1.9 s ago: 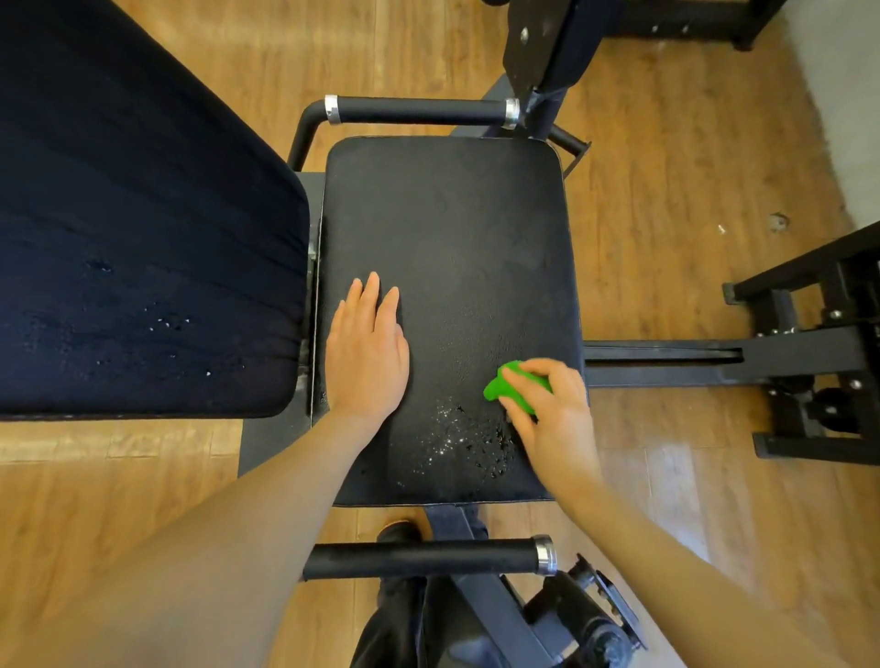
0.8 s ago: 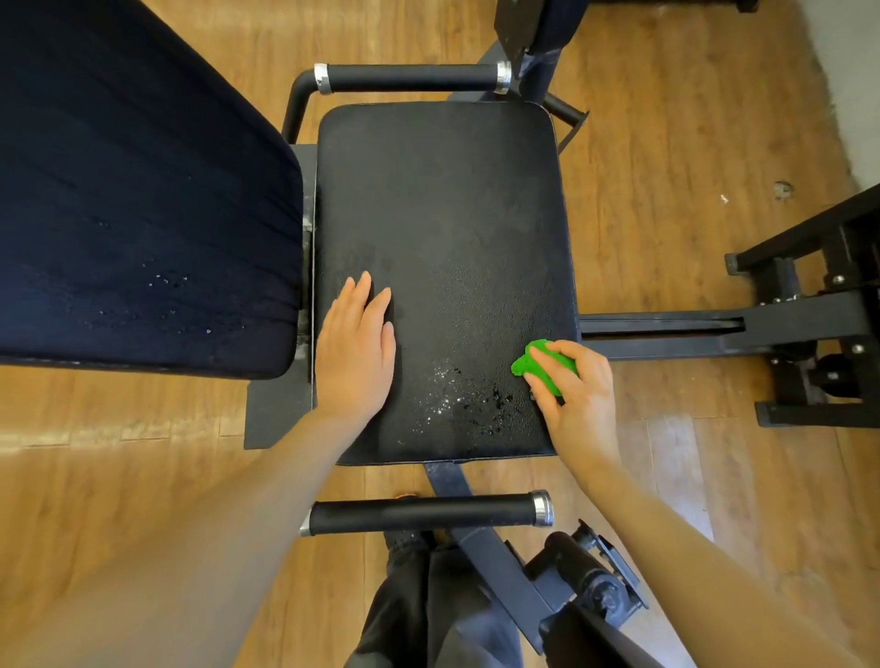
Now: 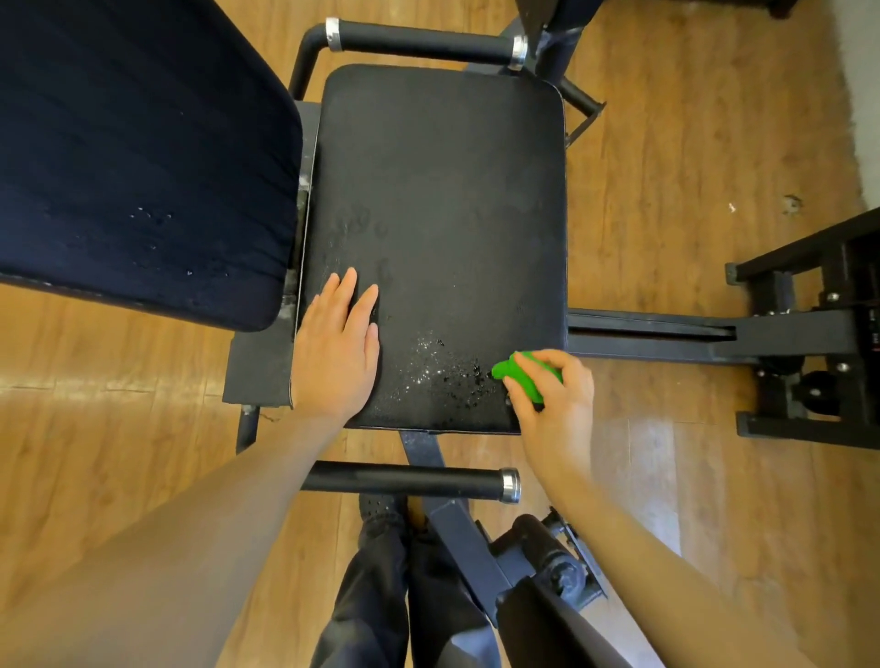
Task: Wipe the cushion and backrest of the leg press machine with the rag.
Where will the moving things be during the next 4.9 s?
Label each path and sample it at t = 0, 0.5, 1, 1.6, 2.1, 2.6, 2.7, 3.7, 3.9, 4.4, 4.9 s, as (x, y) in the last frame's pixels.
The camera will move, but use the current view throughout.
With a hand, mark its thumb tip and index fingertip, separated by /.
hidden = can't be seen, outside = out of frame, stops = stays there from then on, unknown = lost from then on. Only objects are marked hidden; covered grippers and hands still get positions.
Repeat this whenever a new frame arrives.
green and black rag: (523, 376) (487, 407) (471, 345) (452, 332) (426, 403) (428, 302) (416, 328) (399, 322) (411, 314) (365, 307) (362, 360)
left hand: (366, 322)/(364, 290) (366, 321)/(364, 289) (368, 322)/(366, 287) (367, 324)/(366, 289) (367, 325)/(366, 289) (360, 336)/(361, 303) (358, 336)/(359, 305) (360, 324)/(361, 293) (423, 304)/(402, 277) (385, 328)/(365, 277) (375, 387)/(375, 350)
right hand: (512, 381)/(518, 354) (479, 415)/(482, 392) (464, 351)/(471, 330) (447, 338)/(454, 315) (420, 417)/(422, 386) (422, 312)/(429, 287) (412, 337)/(416, 313) (431, 294)/(437, 271) (469, 308)/(481, 284) (456, 320)/(471, 292) (438, 331)/(437, 301)

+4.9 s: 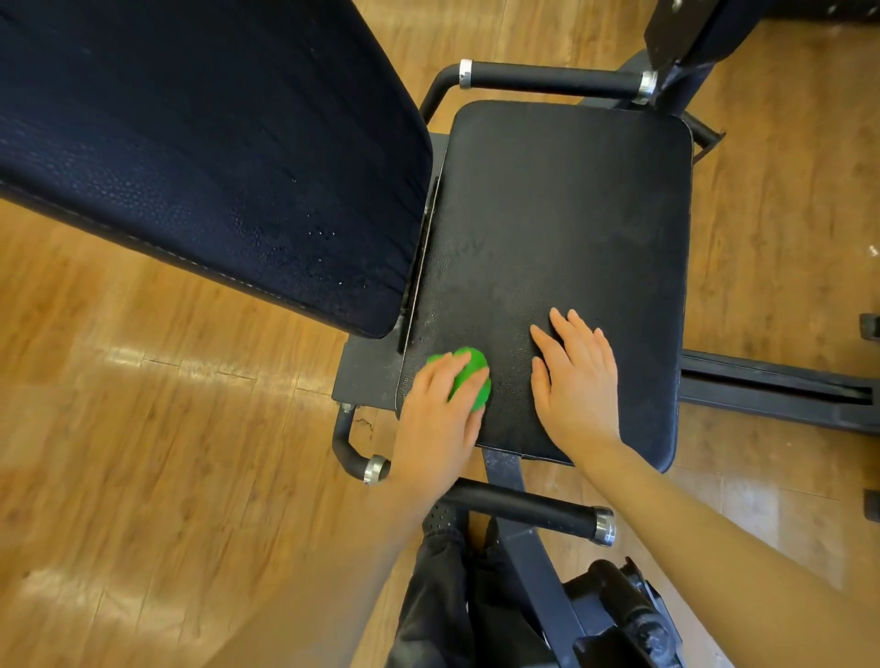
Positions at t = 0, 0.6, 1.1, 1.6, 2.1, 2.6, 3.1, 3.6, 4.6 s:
green and black rag: (465, 376) (459, 333) (443, 343) (425, 398) (473, 339) (461, 349) (477, 350) outside hidden
left hand: (475, 403)/(478, 368) (464, 354)/(467, 324) (448, 375)/(449, 337) (431, 433)/(431, 389) (477, 372)/(478, 333) (443, 345)/(442, 310) (402, 310)/(408, 267) unknown
right hand: (541, 357)/(542, 327) (531, 359)/(541, 327) (532, 359)/(542, 326) (532, 358)/(541, 327) (533, 360)/(540, 329) (447, 366)/(460, 314) (476, 360)/(478, 312) outside unknown

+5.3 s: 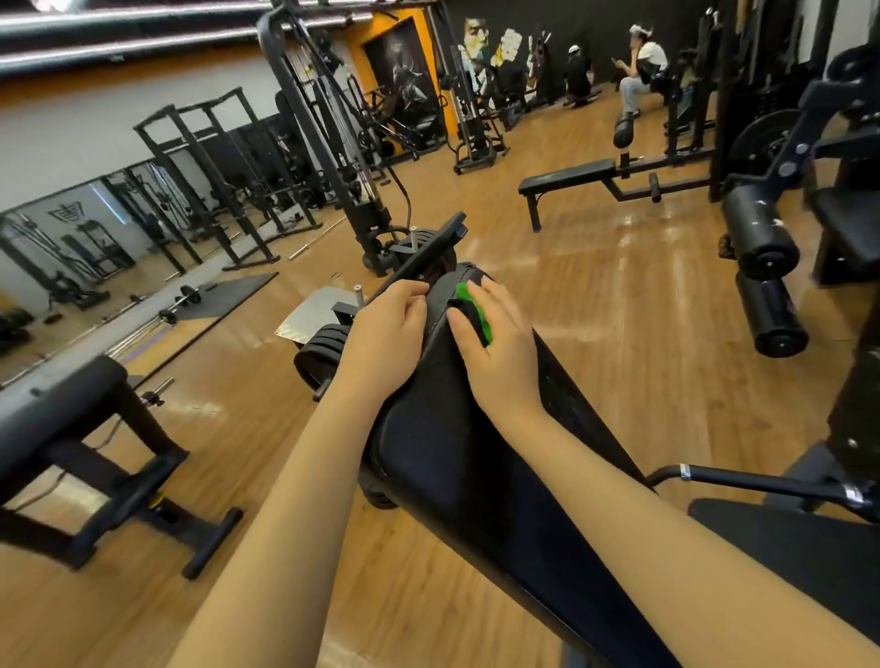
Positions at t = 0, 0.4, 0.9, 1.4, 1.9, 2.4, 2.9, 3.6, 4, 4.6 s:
green and black rag: (470, 313) (523, 378) (495, 299) (534, 382) (479, 367) (449, 405) (506, 463) (525, 505) (553, 381) (526, 409)
left hand: (419, 293)/(427, 280) (423, 297)/(437, 289) (422, 299)/(439, 291) (429, 299)/(446, 287) (422, 304)/(444, 289) (428, 309)/(448, 294) (426, 306)/(445, 290) (431, 306)/(451, 292) (488, 304)/(500, 288) (485, 299)/(503, 289)
right hand: (459, 305)/(465, 280) (513, 378)/(514, 347) (484, 287)/(487, 270) (531, 375)/(527, 349) (472, 362)/(476, 329) (444, 404)/(442, 365) (502, 462)/(503, 422) (517, 505)/(517, 463) (554, 372)/(550, 348) (523, 406)/(521, 374)

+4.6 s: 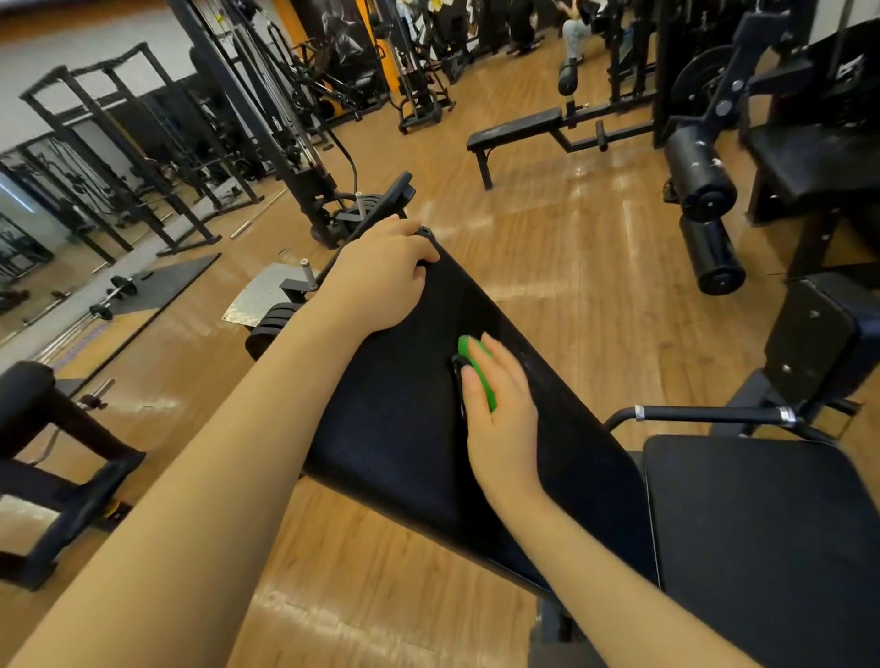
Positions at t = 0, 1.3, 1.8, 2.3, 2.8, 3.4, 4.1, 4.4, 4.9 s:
green and black rag: (473, 372) (523, 373) (521, 436) (540, 370) (536, 447) (550, 379) (562, 451) (565, 398) (569, 523)
left hand: (419, 256)/(439, 243) (417, 258)/(439, 248) (421, 261)/(441, 253) (497, 386)/(502, 356) (497, 387)/(502, 358) (496, 389)/(504, 359) (526, 417)/(535, 386) stops
right hand: (469, 369)/(465, 336) (523, 366)/(521, 338) (514, 434)/(515, 401) (538, 364)/(536, 342) (529, 446)/(529, 413) (548, 373)/(547, 356) (557, 446)/(558, 417) (563, 393)/(562, 374) (563, 521)/(564, 487)

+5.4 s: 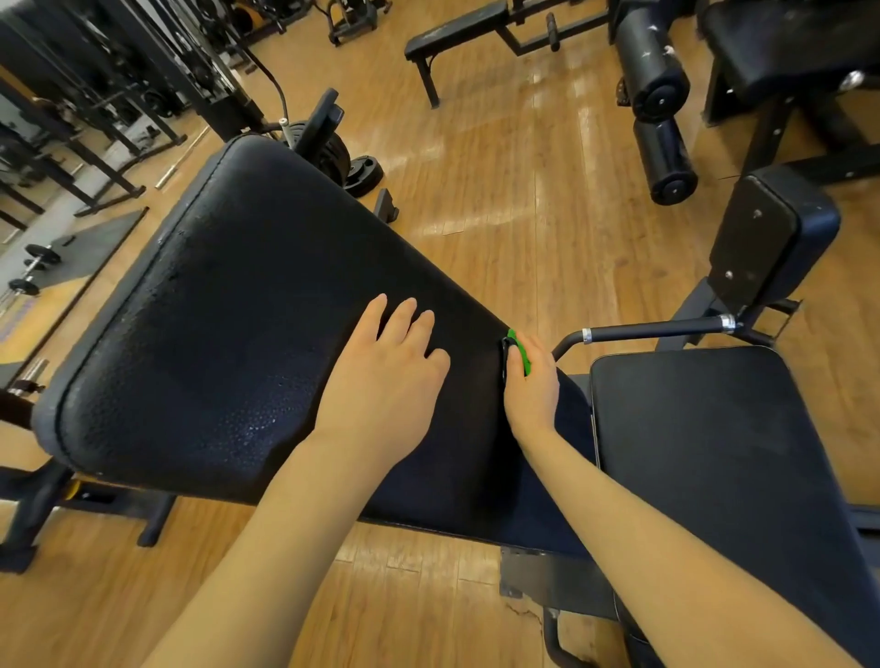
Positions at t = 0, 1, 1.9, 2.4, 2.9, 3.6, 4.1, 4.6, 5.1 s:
green and black rag: (516, 353) (531, 351) (560, 384) (557, 479) (557, 366) (577, 460) (573, 403) (585, 486) (583, 405)
left hand: (438, 369)/(447, 336) (492, 392)/(490, 374) (522, 400)/(521, 365) stops
right hand: (513, 346)/(512, 329) (532, 347)/(529, 334) (559, 383)/(559, 365) (547, 482)/(552, 451) (558, 364)/(557, 351) (577, 460)/(572, 438) (575, 405)/(573, 389) (583, 483)/(579, 463) (585, 405)/(580, 395)

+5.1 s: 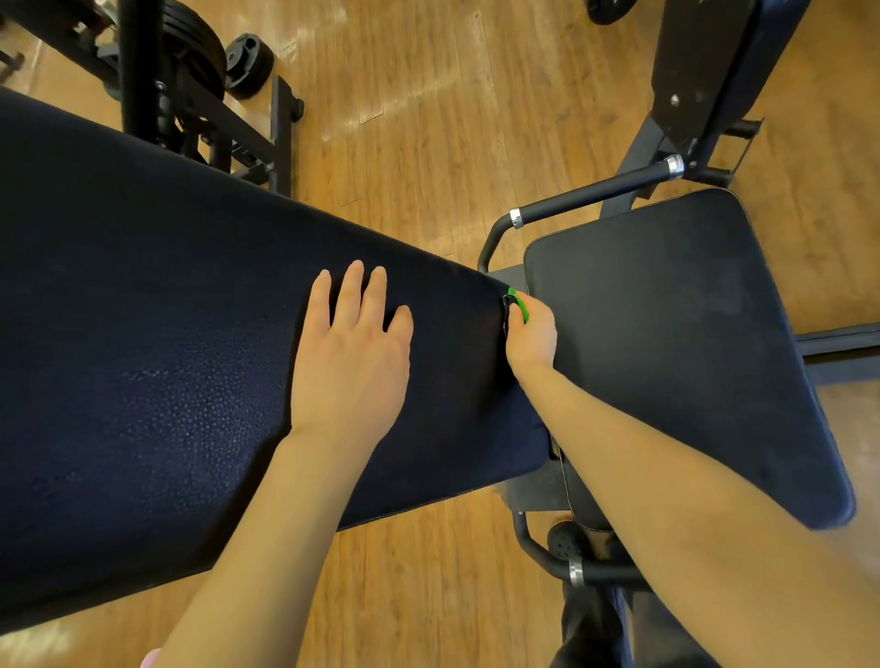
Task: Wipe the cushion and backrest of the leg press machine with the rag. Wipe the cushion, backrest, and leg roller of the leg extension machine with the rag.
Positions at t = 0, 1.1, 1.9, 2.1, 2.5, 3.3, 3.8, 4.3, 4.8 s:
green and black rag: (514, 306) (530, 428) (562, 553) outside outside (121, 398) (204, 213) (287, 48) outside
left hand: (408, 340)/(403, 294) (416, 339)/(412, 303) (477, 529)/(497, 471) outside/(388, 643) outside (68, 413)/(69, 385) (174, 174)/(180, 142) (231, 8)/outside outside
right hand: (516, 306)/(511, 294) (524, 435)/(525, 406) (543, 565)/(543, 521) outside/(455, 633) outside (119, 411)/(107, 384) (202, 228)/(195, 197) (279, 60)/(291, 27) outside

